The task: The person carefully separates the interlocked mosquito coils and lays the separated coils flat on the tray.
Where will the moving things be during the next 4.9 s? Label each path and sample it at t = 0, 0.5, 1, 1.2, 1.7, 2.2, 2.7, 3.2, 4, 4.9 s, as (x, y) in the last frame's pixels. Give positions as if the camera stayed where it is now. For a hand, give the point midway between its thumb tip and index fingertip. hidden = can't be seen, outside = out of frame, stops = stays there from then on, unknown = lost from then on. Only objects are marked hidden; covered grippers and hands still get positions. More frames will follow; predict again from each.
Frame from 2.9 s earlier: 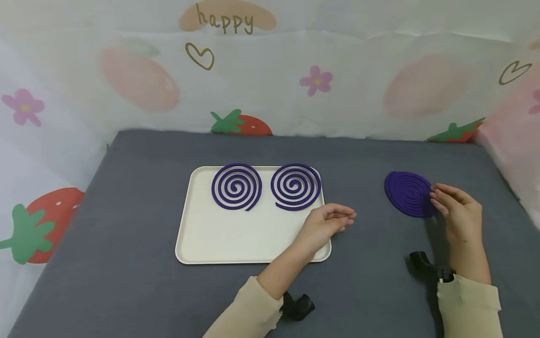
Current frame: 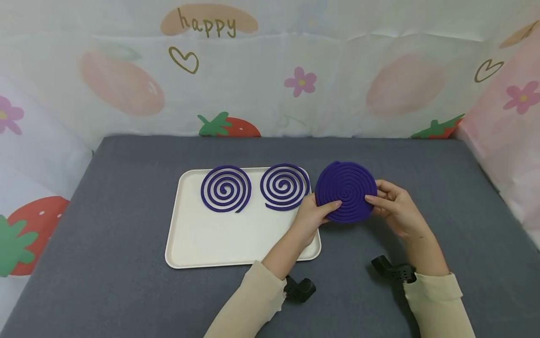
purple spiral mosquito coil: (346, 192) (312, 207) (285, 214) (276, 213) (272, 214) stops
purple spiral mosquito coil: (346, 192) (312, 207) (285, 214) (276, 213) (272, 214) stops
left hand: (332, 195) (300, 207) (275, 212) (266, 210) (263, 212) stops
right hand: (355, 191) (323, 206) (291, 208) (279, 209) (275, 211) (275, 211) (273, 212) (273, 212) (274, 213) (275, 217)

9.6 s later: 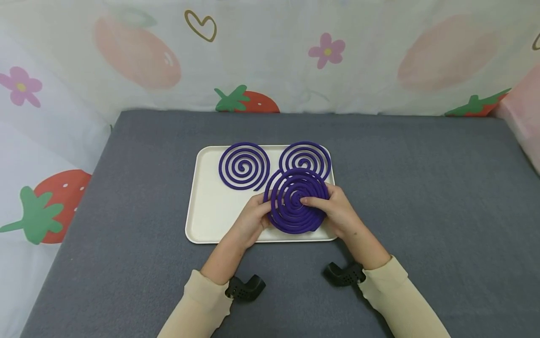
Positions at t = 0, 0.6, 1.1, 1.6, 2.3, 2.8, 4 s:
purple spiral mosquito coil: (294, 200) (288, 189) (288, 188) (287, 186) (285, 185) (285, 184) (282, 182)
purple spiral mosquito coil: (298, 201) (291, 189) (290, 188) (290, 186) (288, 185) stops
left hand: (280, 198) (278, 193) (277, 192) (276, 191) (274, 189) stops
right hand: (297, 194) (304, 186) stops

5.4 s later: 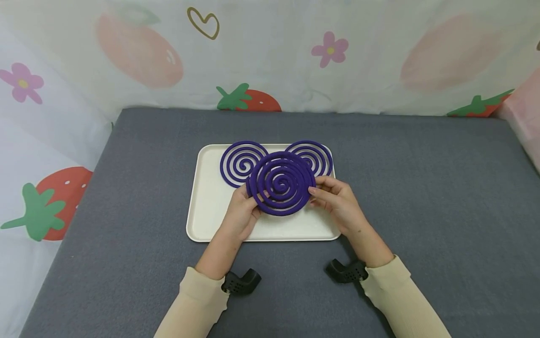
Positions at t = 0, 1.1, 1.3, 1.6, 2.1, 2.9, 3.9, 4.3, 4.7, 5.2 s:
purple spiral mosquito coil: (280, 183) (275, 177) (276, 178) (277, 179) (278, 180) (288, 184) stops
purple spiral mosquito coil: (283, 183) (277, 178) (277, 179) (279, 180) (280, 181) (290, 185) (292, 188) (292, 189) (293, 188) (296, 185)

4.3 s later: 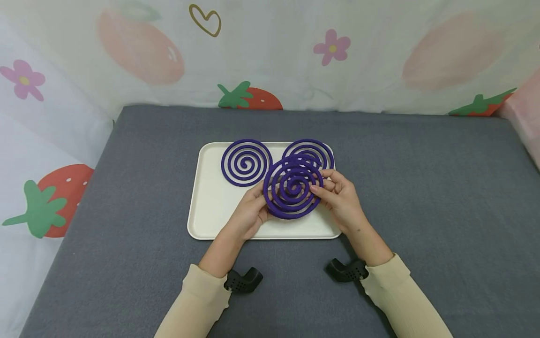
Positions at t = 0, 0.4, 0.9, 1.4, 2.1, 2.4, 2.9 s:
purple spiral mosquito coil: (292, 187) (292, 187) (288, 185) (284, 184) (250, 208) (238, 215) (237, 209)
purple spiral mosquito coil: (294, 188) (295, 187) (297, 183) (299, 182) (313, 199) (314, 205) (315, 207)
left hand: (275, 183) (275, 183) (271, 181) (269, 181) (240, 192) (231, 198) (224, 189)
right hand: (307, 181) (308, 181) (311, 178) (313, 175) (322, 183) (321, 190) (325, 188)

